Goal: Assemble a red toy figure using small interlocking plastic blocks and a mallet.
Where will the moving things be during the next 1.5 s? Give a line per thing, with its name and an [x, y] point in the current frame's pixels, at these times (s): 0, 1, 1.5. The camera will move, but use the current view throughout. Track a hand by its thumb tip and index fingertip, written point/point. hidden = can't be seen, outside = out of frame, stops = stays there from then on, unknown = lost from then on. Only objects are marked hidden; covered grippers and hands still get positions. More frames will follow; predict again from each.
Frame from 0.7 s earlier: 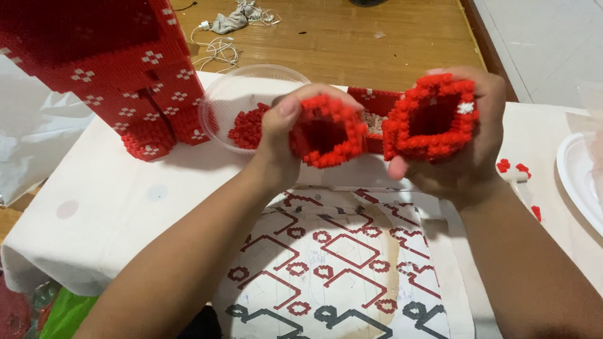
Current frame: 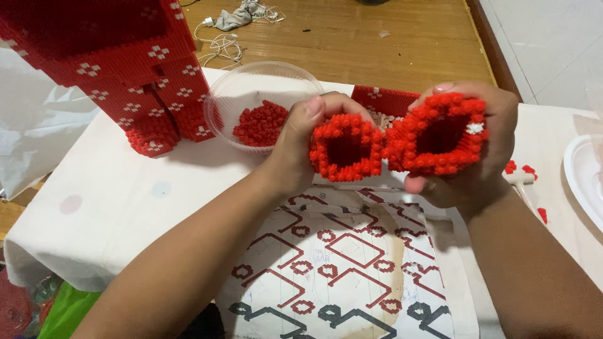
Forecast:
right hand: [410, 191]/[449, 93] [400, 180]/[436, 99] [397, 184]/[449, 95]

